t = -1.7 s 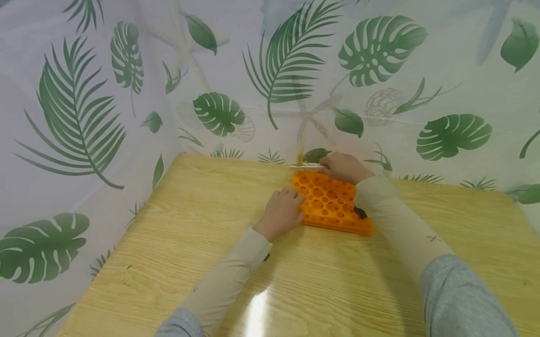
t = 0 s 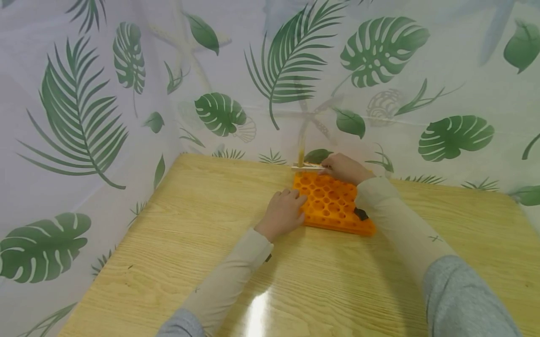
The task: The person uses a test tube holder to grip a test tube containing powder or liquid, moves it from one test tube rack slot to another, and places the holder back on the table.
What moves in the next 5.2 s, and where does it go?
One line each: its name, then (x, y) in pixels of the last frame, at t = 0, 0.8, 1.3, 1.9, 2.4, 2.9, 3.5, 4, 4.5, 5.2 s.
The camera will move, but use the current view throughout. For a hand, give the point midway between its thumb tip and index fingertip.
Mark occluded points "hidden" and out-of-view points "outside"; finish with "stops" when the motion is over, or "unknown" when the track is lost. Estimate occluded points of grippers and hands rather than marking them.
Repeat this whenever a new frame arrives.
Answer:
wooden test tube holder: (314, 168) (312, 166) (314, 166) (315, 166) (315, 167) (315, 168) (315, 165) (316, 163) (316, 158) (316, 154)
right hand: (329, 174) (327, 172) (329, 172) (328, 173) (329, 173) (329, 174) (330, 171) (330, 169) (331, 167) (333, 163)

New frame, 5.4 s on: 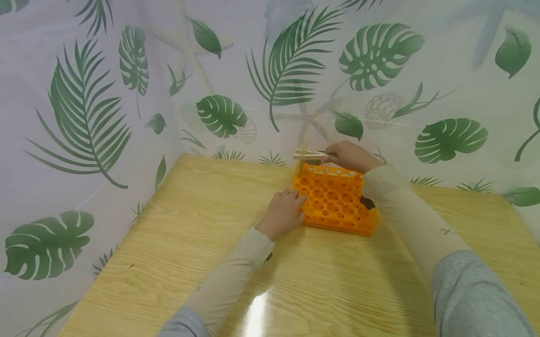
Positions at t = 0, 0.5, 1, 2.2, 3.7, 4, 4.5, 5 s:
wooden test tube holder: (316, 154) (315, 152) (316, 149) (316, 143) (320, 136) (321, 137) (326, 134) (331, 135)
right hand: (332, 162) (333, 160) (333, 158) (334, 151) (338, 146) (340, 146) (343, 146) (345, 141)

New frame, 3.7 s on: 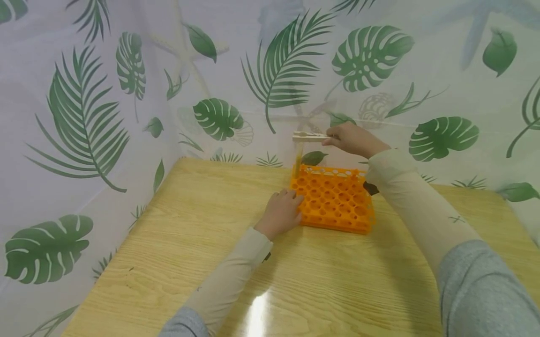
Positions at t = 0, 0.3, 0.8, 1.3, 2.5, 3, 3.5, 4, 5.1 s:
wooden test tube holder: (316, 137) (317, 137) (321, 135) (326, 136) (381, 157) (400, 172) (413, 202) (421, 221) (428, 241)
right hand: (334, 146) (335, 146) (338, 146) (340, 141) (389, 162) (407, 177) (418, 203) (422, 219) (431, 243)

